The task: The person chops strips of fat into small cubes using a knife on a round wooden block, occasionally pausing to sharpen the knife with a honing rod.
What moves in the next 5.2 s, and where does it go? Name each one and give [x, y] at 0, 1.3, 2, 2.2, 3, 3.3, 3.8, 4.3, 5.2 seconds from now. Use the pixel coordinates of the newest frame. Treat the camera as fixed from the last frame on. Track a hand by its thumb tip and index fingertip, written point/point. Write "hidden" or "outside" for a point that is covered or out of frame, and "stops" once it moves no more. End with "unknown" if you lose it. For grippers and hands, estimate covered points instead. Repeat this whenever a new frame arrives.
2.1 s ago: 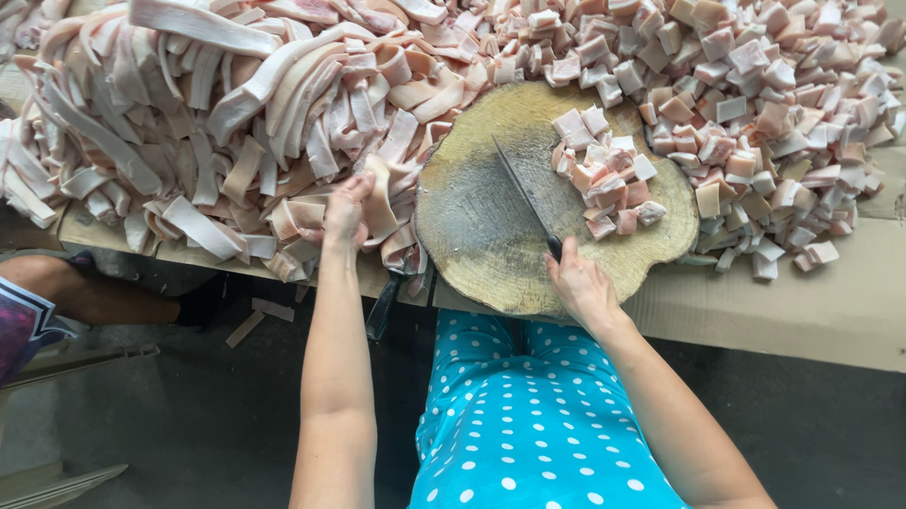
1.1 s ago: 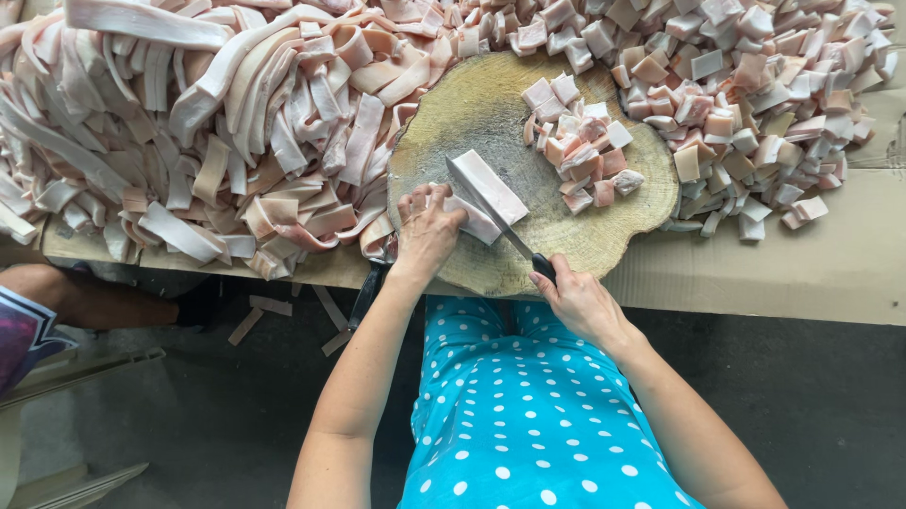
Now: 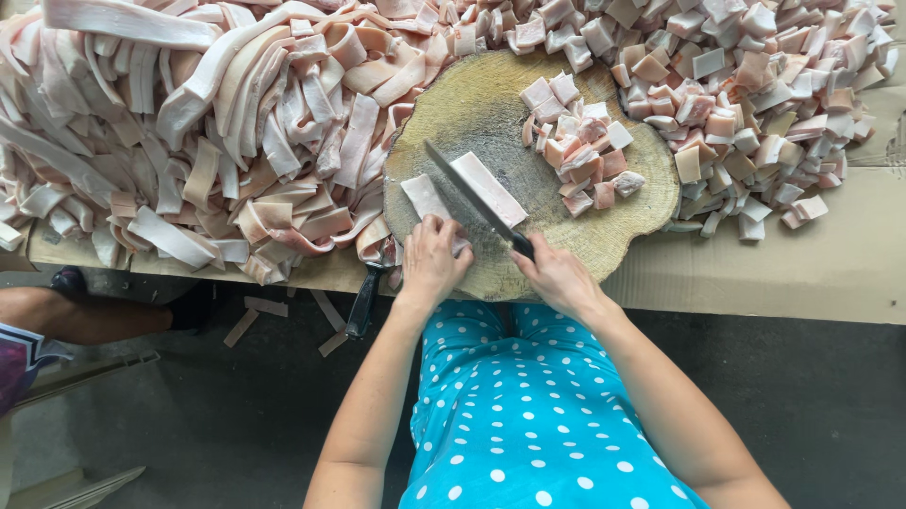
cleaver knife with dark blue handle: [478, 202] [528, 198] [513, 161] [513, 164] [503, 193] [502, 185] [470, 136] [498, 145] [484, 178]
pale strip of fat: [490, 189] [493, 180] [491, 177] [493, 179] [484, 188] [487, 184] [486, 182] [478, 173] [466, 166]
left hand: [465, 246]/[458, 227] [500, 180]/[500, 178] [501, 178]/[504, 169] [505, 190]/[509, 168] [489, 201]/[479, 170] [485, 186]/[485, 181] [487, 190]/[491, 176] [476, 185]/[468, 164] [463, 190]/[460, 164]
right hand: [516, 254]/[530, 243] [549, 262]/[569, 259] [537, 224]/[557, 218] [535, 225]/[556, 222] [534, 253]/[554, 246] [526, 246]/[547, 239] [494, 192]/[516, 185] [529, 208]/[545, 209] [512, 233]/[532, 227]

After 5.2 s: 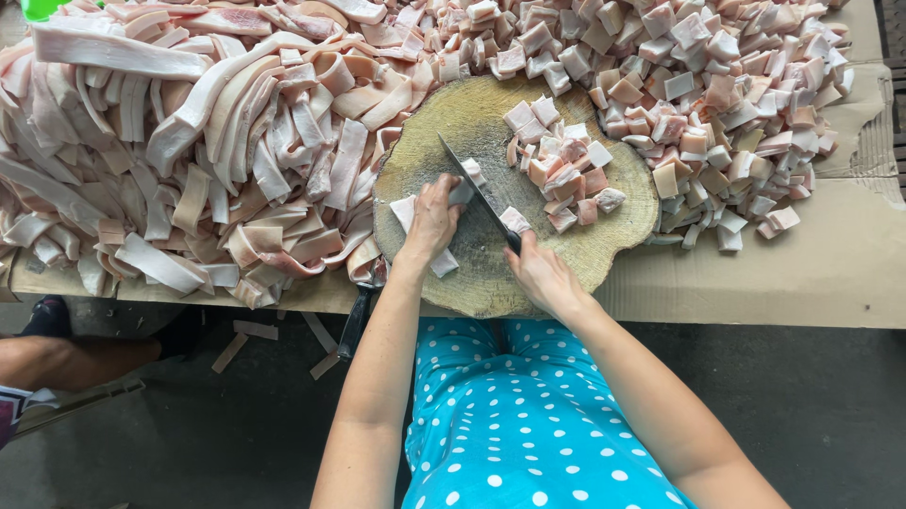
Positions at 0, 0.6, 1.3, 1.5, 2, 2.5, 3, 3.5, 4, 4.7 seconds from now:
cleaver knife with dark blue handle: [480, 197] [506, 187] [474, 212] [456, 180] [435, 143] [466, 171] [469, 221] [440, 177] [416, 153] [524, 171]
pale strip of fat: [463, 185] [456, 184] [448, 187] [448, 186] [449, 188] [440, 183] [436, 185] [437, 188] [432, 181] hidden
left hand: [459, 208]/[456, 182] [455, 186]/[451, 157] [431, 185]/[440, 179] [430, 186]/[442, 179] [436, 184]/[450, 170] [429, 183]/[429, 170] [419, 176]/[427, 179] [424, 189]/[429, 179] [424, 188]/[428, 176] [494, 234]/[471, 186]
right hand: [508, 250]/[527, 244] [525, 248]/[546, 246] [500, 265]/[520, 260] [484, 239]/[503, 234] [462, 194]/[483, 188] [494, 229]/[515, 225] [502, 276]/[524, 266] [471, 234]/[490, 225] [448, 200]/[469, 191] [535, 214]/[538, 233]

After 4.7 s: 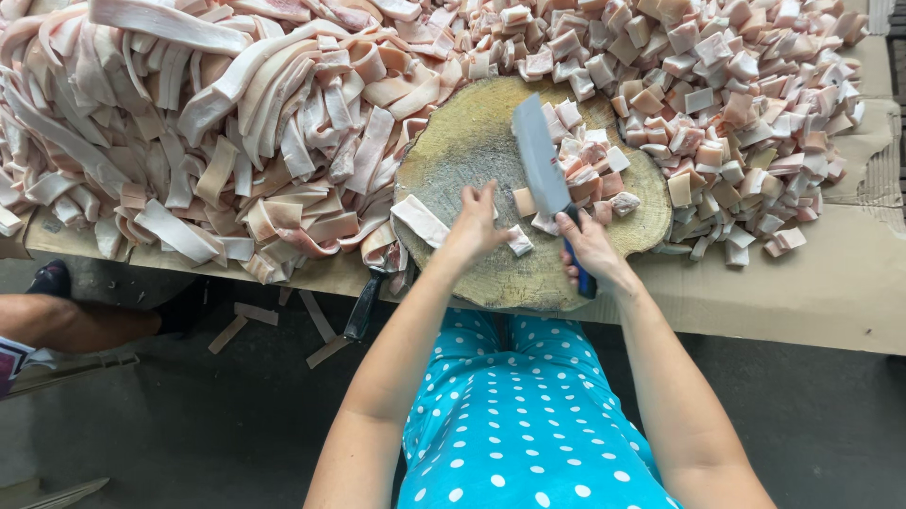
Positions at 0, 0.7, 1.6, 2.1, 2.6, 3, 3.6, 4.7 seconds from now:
cleaver knife with dark blue handle: [546, 173] [491, 185] [503, 211] [481, 180] [472, 150] [484, 206] [465, 193] [477, 210]
pale strip of fat: [425, 225] [445, 227] [466, 181] [470, 177] [469, 174] [457, 182] [457, 181] [449, 188]
left hand: [512, 233]/[492, 186] [425, 220]/[448, 196] [464, 184]/[465, 174] [465, 185]/[471, 183] [470, 191]/[470, 175] [463, 205]/[451, 181] [446, 193]/[450, 190] [455, 203]/[448, 180]
right hand: [555, 214]/[556, 233] [519, 239]/[534, 237] [526, 270]/[544, 266] [507, 237]/[524, 233] [498, 200]/[511, 199] [519, 253]/[533, 256] [494, 246]/[511, 243] [506, 264]/[525, 264]

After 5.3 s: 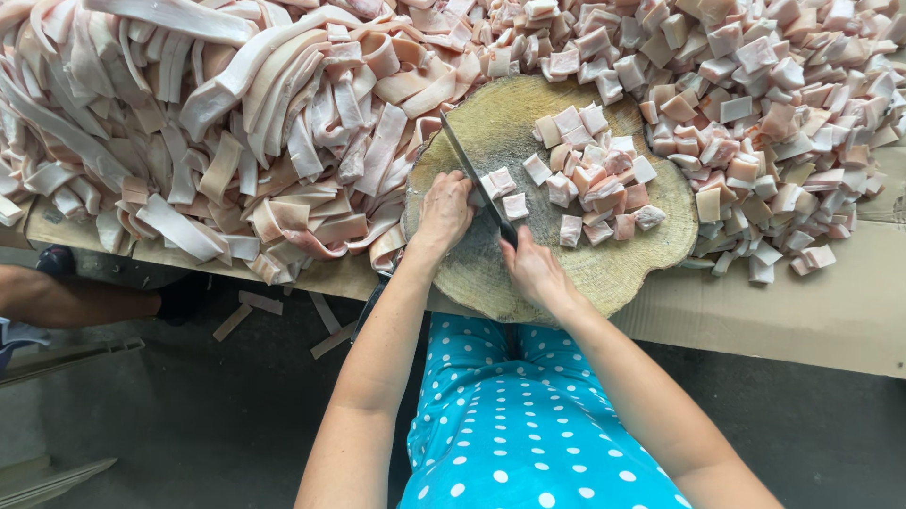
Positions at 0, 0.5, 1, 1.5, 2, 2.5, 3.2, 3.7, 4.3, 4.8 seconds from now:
cleaver knife with dark blue handle: [477, 184] [487, 161] [506, 222] [505, 235] [473, 159] [560, 157] [485, 189] [401, 208] [556, 118] [579, 148]
honing rod with black handle: [375, 297] [375, 297] [375, 297] [375, 297] [375, 297] [375, 297] [394, 265] [357, 267] [447, 168] [549, 163]
left hand: [466, 207]/[471, 188] [468, 229]/[458, 177] [471, 197]/[471, 178] [468, 196]/[470, 192] [471, 194]/[477, 190] [498, 203]/[495, 168] [406, 272]/[384, 262] [338, 322]/[318, 319] [427, 240]/[395, 224] [484, 274]/[475, 280]
right hand: [504, 242]/[520, 239] [514, 213]/[524, 224] [535, 284]/[555, 279] [526, 290]/[546, 285] [498, 220]/[516, 215] [564, 209]/[565, 227] [515, 250]/[533, 246] [438, 274]/[454, 256] [557, 215]/[579, 199] [599, 235]/[616, 214]

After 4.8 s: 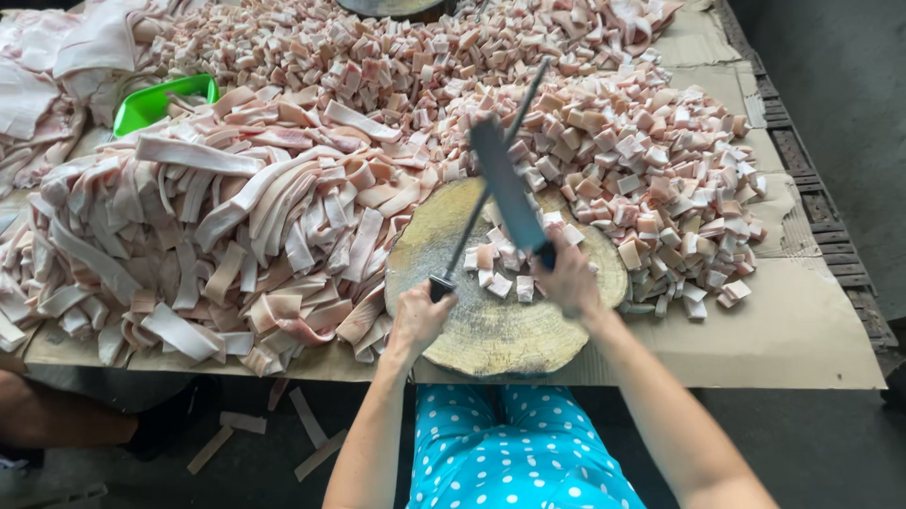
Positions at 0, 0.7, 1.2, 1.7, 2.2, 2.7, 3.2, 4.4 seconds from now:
cleaver knife with dark blue handle: [511, 195] [523, 191] [506, 199] [511, 208] [490, 225] [523, 234] [500, 242] [595, 118]
honing rod with black handle: [486, 188] [494, 189] [474, 181] [480, 189] [483, 193] [461, 170] [456, 148] [509, 190]
left hand: [454, 294]/[447, 304] [450, 294]/[441, 291] [439, 297]/[434, 292] [444, 299]/[438, 293] [449, 301]/[443, 298] [436, 287]/[415, 288] [425, 264]/[396, 265] [459, 290]/[428, 283]
right hand: [539, 257]/[548, 240] [553, 250]/[563, 238] [550, 257]/[560, 245] [549, 265]/[558, 248] [545, 270]/[550, 259] [560, 286]/[564, 260] [544, 299]/[533, 268] [574, 190]/[583, 173]

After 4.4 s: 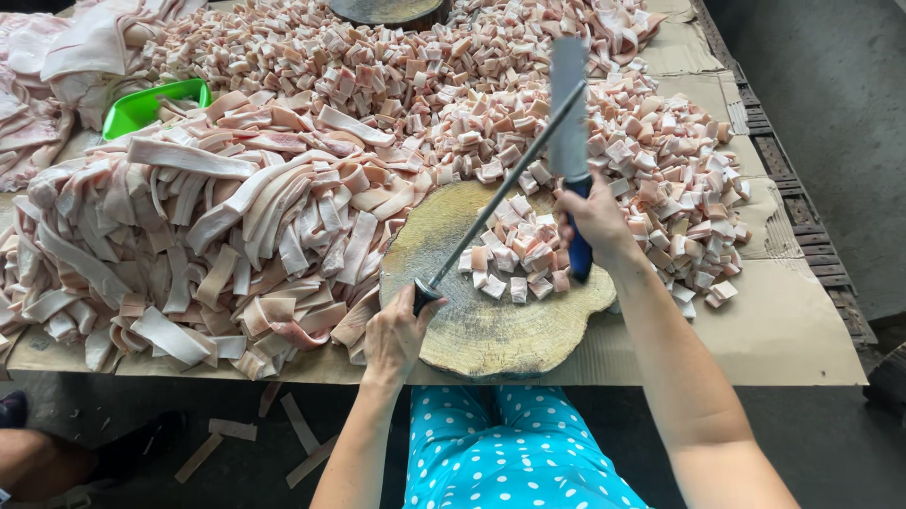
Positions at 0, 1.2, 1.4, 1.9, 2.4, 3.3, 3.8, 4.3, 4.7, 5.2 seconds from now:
cleaver knife with dark blue handle: [572, 139] [482, 295] [540, 203] [541, 206] [536, 213] [481, 270] [471, 286] [471, 289] [497, 225] [499, 233]
honing rod with black handle: [494, 205] [463, 205] [478, 219] [480, 224] [474, 223] [461, 231] [457, 217] [461, 223] [480, 230] [466, 224]
left hand: [446, 302]/[414, 297] [426, 305]/[396, 310] [433, 319]/[407, 323] [436, 325]/[409, 331] [433, 322]/[406, 332] [434, 325]/[406, 331] [427, 318]/[408, 319] [430, 326]/[413, 332] [441, 329]/[423, 329] [433, 328]/[415, 328]
right hand: [554, 205]/[562, 190] [536, 327]/[522, 305] [550, 259]/[549, 247] [551, 262]/[552, 249] [547, 282]/[539, 254] [529, 313]/[529, 291] [531, 318]/[524, 283] [527, 316]/[524, 291] [532, 287]/[538, 272] [535, 293]/[534, 271]

